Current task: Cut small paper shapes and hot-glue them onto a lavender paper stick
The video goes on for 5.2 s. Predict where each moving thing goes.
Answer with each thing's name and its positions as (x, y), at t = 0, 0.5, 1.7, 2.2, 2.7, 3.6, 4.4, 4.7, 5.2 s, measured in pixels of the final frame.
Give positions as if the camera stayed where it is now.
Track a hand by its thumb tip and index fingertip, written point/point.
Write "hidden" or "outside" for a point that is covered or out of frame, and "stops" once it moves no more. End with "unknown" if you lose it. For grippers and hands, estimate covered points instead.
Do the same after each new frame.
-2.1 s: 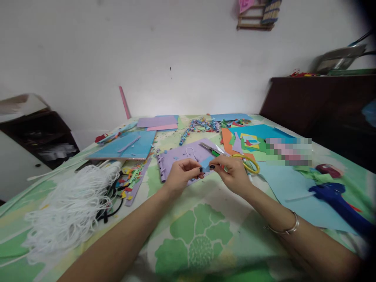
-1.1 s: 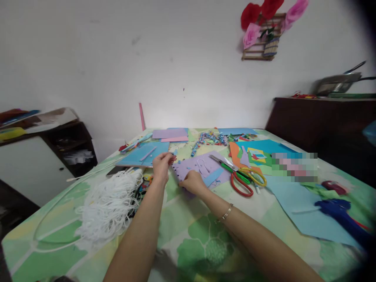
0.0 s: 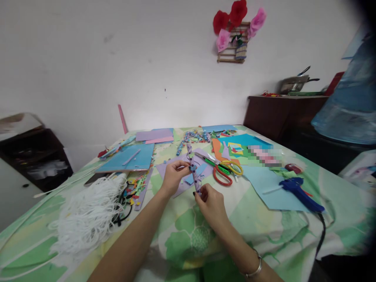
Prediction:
decorated lavender paper stick: (193, 169) (195, 169) (200, 179) stops
blue hot glue gun: (297, 190) (297, 190) (297, 190) (295, 187) (287, 192) (262, 208) stops
tiny blue paper cutout: (192, 166) (193, 166) (190, 164) (203, 180) (209, 186) (212, 187) stops
left hand: (193, 167)/(190, 167) (193, 168)/(190, 168) (190, 166)/(190, 165) (202, 185)/(205, 186) (208, 190)/(208, 193) (209, 191)/(209, 197) stops
right hand: (197, 193)/(200, 195) (197, 194)/(199, 197) (265, 187)/(272, 185) (292, 190)/(310, 190) unknown

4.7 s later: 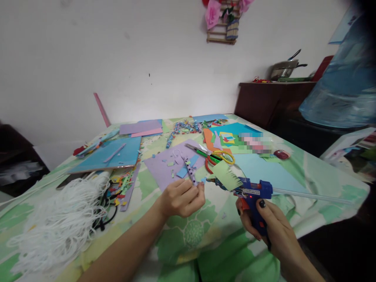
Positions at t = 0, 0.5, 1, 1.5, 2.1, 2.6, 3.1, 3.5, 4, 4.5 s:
blue hot glue gun: (255, 197) (255, 197) (254, 197) (255, 197) (256, 199) (257, 199) (258, 200) (259, 201) (260, 202) (310, 174)
tiny blue paper cutout: (204, 180) (204, 181) (204, 181) (204, 181) (203, 181) (205, 181) (205, 181) (205, 181) (204, 181) (175, 155)
left hand: (200, 185)/(201, 192) (201, 185)/(201, 193) (201, 185)/(201, 193) (202, 186)/(201, 194) (201, 185)/(201, 193) (202, 186)/(202, 193) (202, 186)/(202, 194) (202, 186)/(202, 193) (200, 185)/(201, 191) (174, 158)/(171, 160)
right hand: (256, 198)/(241, 208) (255, 198)/(241, 208) (255, 198)/(241, 208) (254, 198)/(242, 208) (255, 199)/(243, 208) (255, 199)/(243, 211) (256, 200)/(243, 213) (258, 202)/(241, 213) (259, 203)/(243, 213) (301, 179)/(311, 180)

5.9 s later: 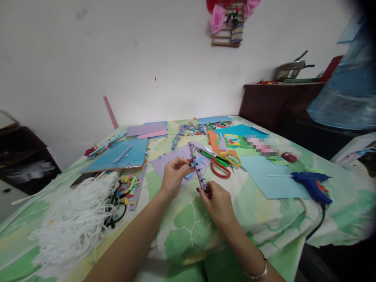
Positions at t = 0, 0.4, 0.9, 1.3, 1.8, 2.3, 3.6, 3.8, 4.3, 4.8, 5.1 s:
decorated lavender paper stick: (197, 168) (195, 168) (196, 168) (197, 168) (199, 168) (201, 168) (172, 161) (170, 165) (167, 169) (169, 164) (169, 164)
left hand: (193, 164)/(189, 165) (192, 164)/(189, 165) (193, 164)/(189, 164) (195, 164)/(188, 162) (196, 165)/(188, 162) (197, 165)/(190, 161) (171, 160)/(168, 159) (168, 162)/(166, 162) (160, 164)/(161, 165) (167, 161)/(169, 158) (179, 164)/(180, 166)
right hand: (201, 188)/(205, 191) (200, 189)/(204, 192) (199, 189)/(204, 192) (200, 189)/(204, 193) (200, 189)/(204, 193) (200, 188)/(205, 193) (207, 154)/(205, 154) (212, 152)/(209, 152) (219, 148)/(219, 151) (215, 151)/(216, 154) (211, 156)/(210, 158)

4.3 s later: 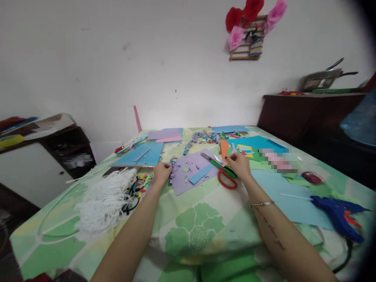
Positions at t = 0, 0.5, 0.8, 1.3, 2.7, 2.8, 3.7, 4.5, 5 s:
decorated lavender paper stick: (172, 171) (174, 167) (174, 167) (174, 167) (174, 167) (174, 167) (174, 167) (174, 167) (174, 161)
scissors with red and yellow handles: (229, 171) (229, 171) (229, 171) (229, 171) (227, 171) (228, 171) (231, 160) (237, 146) (235, 148)
small light green paper piece: (186, 169) (186, 169) (188, 170) (197, 170) (193, 166) (196, 168) (197, 169) (197, 178) (197, 178)
left hand: (171, 167)/(172, 168) (177, 165)/(179, 162) (188, 169)/(188, 171) (197, 170)/(195, 168) (197, 167)/(192, 165) (200, 169)/(195, 169) (200, 173)/(200, 171) (190, 167)/(187, 170) (174, 165)/(172, 164)
right hand: (227, 158)/(228, 161) (223, 160)/(223, 163) (219, 165)/(217, 166) (206, 174)/(206, 175) (227, 175)/(227, 171) (226, 174)/(226, 170) (224, 157)/(227, 155) (241, 146)/(246, 139) (236, 148)/(242, 142)

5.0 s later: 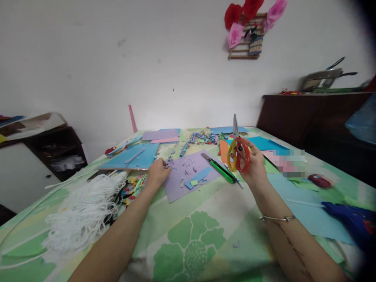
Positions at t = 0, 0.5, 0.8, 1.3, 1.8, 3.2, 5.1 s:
decorated lavender paper stick: (168, 163) (185, 154) (183, 154) (174, 168) (166, 172) stops
scissors with red and yellow handles: (238, 149) (243, 159) (240, 162) (235, 164) (226, 164) (227, 175) (249, 170)
stack of teal, green and yellow paper: (256, 146) (256, 146) (256, 146) (256, 146) (256, 146) (256, 146) (275, 144)
left hand: (169, 168)/(167, 167) (180, 168)/(179, 168) (180, 169)/(179, 168) (172, 174)/(172, 171) (195, 186)/(194, 186) (184, 164)/(185, 160) (243, 146)/(239, 145)
right hand: (239, 148)/(246, 141) (238, 151)/(236, 151) (238, 152)/(231, 151) (231, 153)/(229, 153) (221, 160)/(225, 151) (221, 177)/(222, 172) (221, 180)/(217, 177)

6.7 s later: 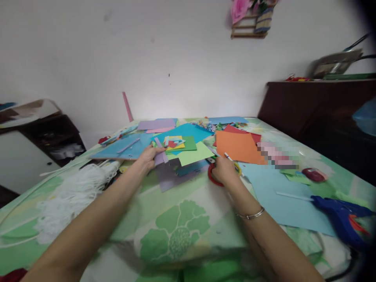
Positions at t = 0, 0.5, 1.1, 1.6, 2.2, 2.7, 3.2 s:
scissors with red and yellow handles: (221, 168) (201, 163) (196, 169) (188, 170) stops
light blue paper strip: (193, 168) hidden hidden (180, 178) (179, 186) (179, 186) (179, 174)
stack of teal, green and yellow paper: (182, 143) (171, 150) (162, 146) (154, 135) (151, 134) stops
small lavender paper scrap: hidden hidden hidden (178, 170) (193, 156) (190, 182) (190, 169)
left hand: (167, 149)/(162, 140) (165, 153)/(156, 144) (161, 153)/(150, 141) (155, 148)/(144, 137) (153, 146)/(144, 135) stops
right hand: (217, 167)/(216, 166) (206, 171)/(206, 175) (220, 162)/(215, 160) (183, 179)/(182, 169) (189, 154)/(189, 157) (198, 182)/(188, 181) (197, 170)/(189, 168)

